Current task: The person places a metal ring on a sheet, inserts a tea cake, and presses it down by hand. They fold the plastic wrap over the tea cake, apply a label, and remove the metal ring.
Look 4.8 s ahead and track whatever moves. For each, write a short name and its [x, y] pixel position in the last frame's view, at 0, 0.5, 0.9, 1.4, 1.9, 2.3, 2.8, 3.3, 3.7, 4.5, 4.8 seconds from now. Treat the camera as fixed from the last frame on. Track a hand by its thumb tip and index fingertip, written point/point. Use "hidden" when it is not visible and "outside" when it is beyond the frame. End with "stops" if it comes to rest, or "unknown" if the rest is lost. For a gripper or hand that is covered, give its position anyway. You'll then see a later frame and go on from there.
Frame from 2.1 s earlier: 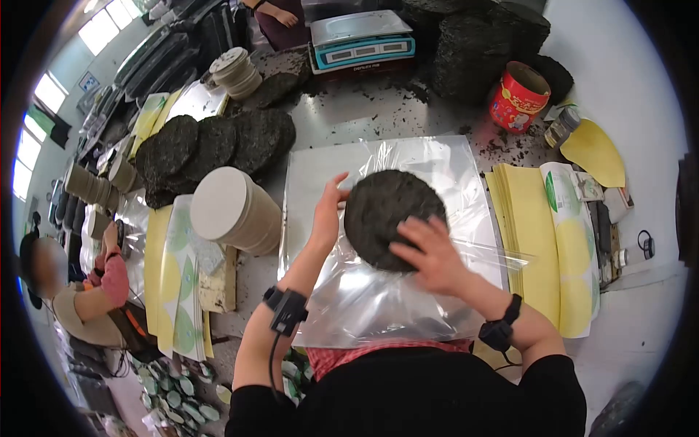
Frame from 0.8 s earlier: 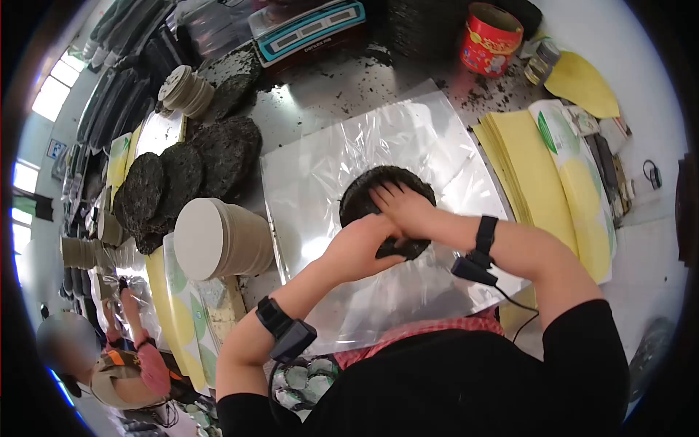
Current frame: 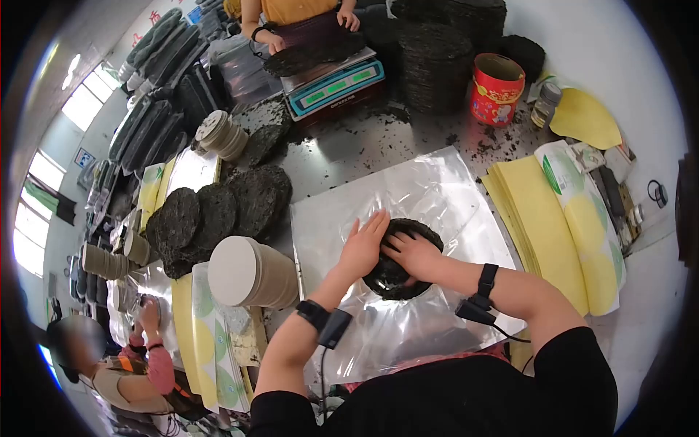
dark round tea cake: [402, 258] [396, 256] [400, 262] [403, 263] [403, 264] [398, 266] [400, 267] [402, 266] [404, 267] [394, 272] [401, 269]
clear plastic wrap sheet: [402, 268] [385, 271] [385, 294] [407, 268] [418, 260] [398, 259] [395, 259] [404, 265] [409, 267] [395, 271] [401, 269]
round green label: [565, 170] [565, 170] [565, 170] [565, 170] [565, 170] [565, 170] [565, 170] [565, 170] [562, 166] [396, 269] [403, 266]
left hand: [374, 238]/[379, 211] [317, 262]/[309, 247] [384, 323]/[383, 308] [417, 273]/[413, 263] [410, 285]/[415, 243] [388, 290]/[389, 280] [384, 271]/[390, 260] [406, 278]/[405, 248] [411, 279]/[408, 248] [403, 279]/[399, 249] [391, 271]/[389, 248]
right hand: [411, 283]/[385, 249] [408, 283]/[379, 244] [403, 288]/[382, 248] [411, 301]/[400, 256] [459, 311]/[445, 285] [407, 264]/[398, 253] [404, 270]/[407, 258] [437, 277]/[429, 263] [556, 184]/[557, 177] [381, 287]/[379, 252] [379, 292]/[373, 261]

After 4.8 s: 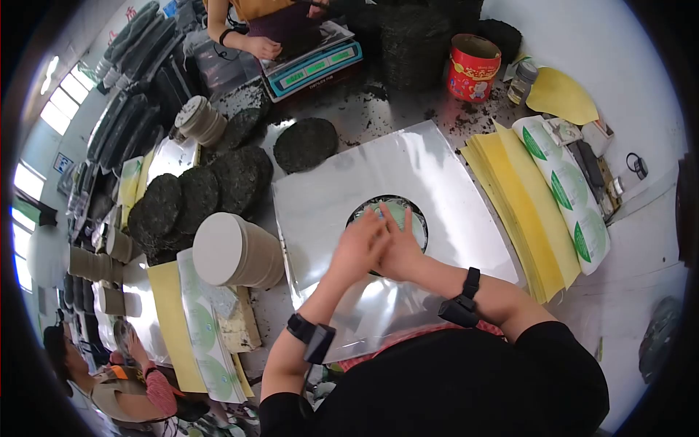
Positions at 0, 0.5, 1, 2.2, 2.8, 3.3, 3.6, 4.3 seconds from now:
dark round tea cake: [388, 234] [390, 254] hidden hidden hidden hidden hidden hidden
clear plastic wrap sheet: [388, 234] [390, 254] hidden hidden hidden hidden hidden hidden
metal ring mold: [388, 235] [345, 258] [375, 245] [404, 254] [374, 236] stops
round green label: [390, 231] [390, 253] hidden hidden hidden hidden hidden hidden
clear plastic wrap sheet: hidden hidden [379, 234] [382, 238] [400, 251] [391, 255] stops
left hand: [378, 236]/[375, 213] [299, 230]/[295, 226] [328, 258]/[325, 258] [335, 336]/[338, 331] [335, 333]/[341, 315] unknown
right hand: [367, 260]/[359, 229] [398, 226]/[395, 206] [354, 324]/[334, 313] [442, 256]/[421, 214] [477, 361]/[447, 343] [558, 303]/[564, 237] unknown

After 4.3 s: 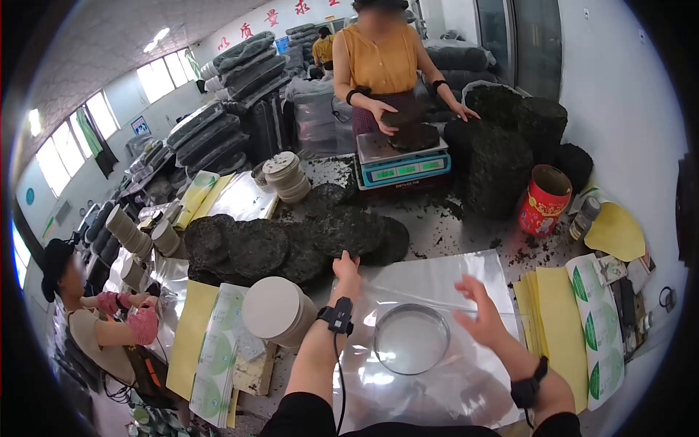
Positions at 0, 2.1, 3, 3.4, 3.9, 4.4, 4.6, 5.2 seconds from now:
dark round tea cake: [348, 232] [431, 335] [417, 341] [416, 342] [419, 353] stops
clear plastic wrap sheet: [421, 355] [421, 355] [421, 355] [405, 349] [410, 363] [424, 349] [430, 346] [415, 344]
left hand: [344, 250]/[347, 252] [387, 322]/[384, 302] [405, 364]/[415, 327] [376, 325]/[373, 313] [343, 394]/[338, 383] [433, 373]/[429, 374] [426, 370]/[429, 338] [426, 377]/[428, 369]
right hand: [453, 312]/[463, 279] [458, 326]/[468, 297] [420, 363]/[417, 337] [417, 369]/[394, 335] [417, 372]/[402, 339] [416, 342]/[408, 342] [470, 387]/[469, 356] [424, 365]/[417, 345]

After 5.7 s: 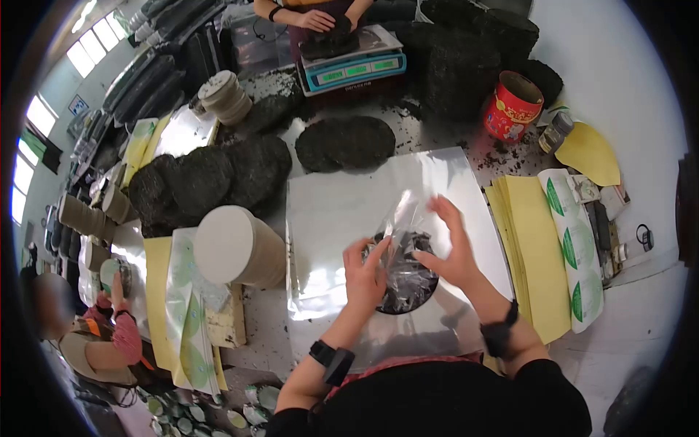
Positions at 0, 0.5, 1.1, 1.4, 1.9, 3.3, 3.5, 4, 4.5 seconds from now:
clear plastic wrap sheet: [402, 253] [396, 269] [392, 273] [393, 274] [396, 274] hidden hidden [405, 279] [389, 276]
round green label: hidden hidden [592, 298] [592, 298] [592, 298] [592, 299] [591, 298] [634, 284] [393, 278]
left hand: [373, 266]/[387, 240] [393, 271]/[391, 244] [396, 289]/[400, 256] stops
right hand: [412, 262]/[421, 230] [398, 284]/[396, 266] [475, 313]/[480, 293] [574, 309]/[580, 306] [573, 306]/[580, 301] [578, 302]/[587, 298] [580, 306]/[586, 306] [638, 298]/[644, 287] [401, 310]/[409, 264]

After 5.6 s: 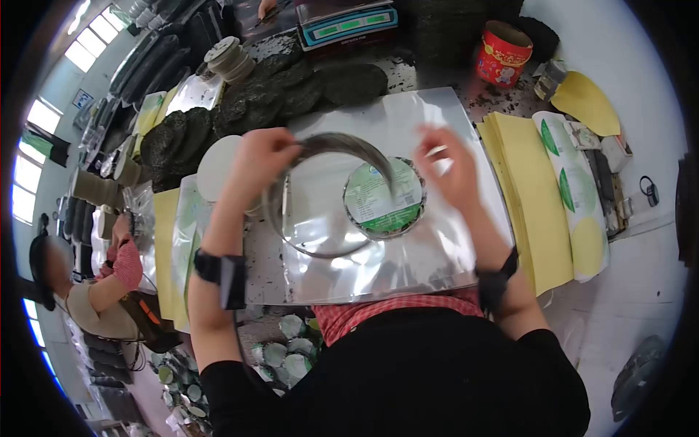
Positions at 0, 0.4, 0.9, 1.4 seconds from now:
metal ring mold: [330, 196] [383, 199] stops
left hand: [296, 149]/[295, 146] [324, 185]/[326, 181] [308, 245]/[304, 253] [289, 245]/[280, 241]
right hand: [415, 156]/[415, 134] [358, 312]/[360, 305] [467, 231]/[487, 204] [483, 214]/[500, 200]

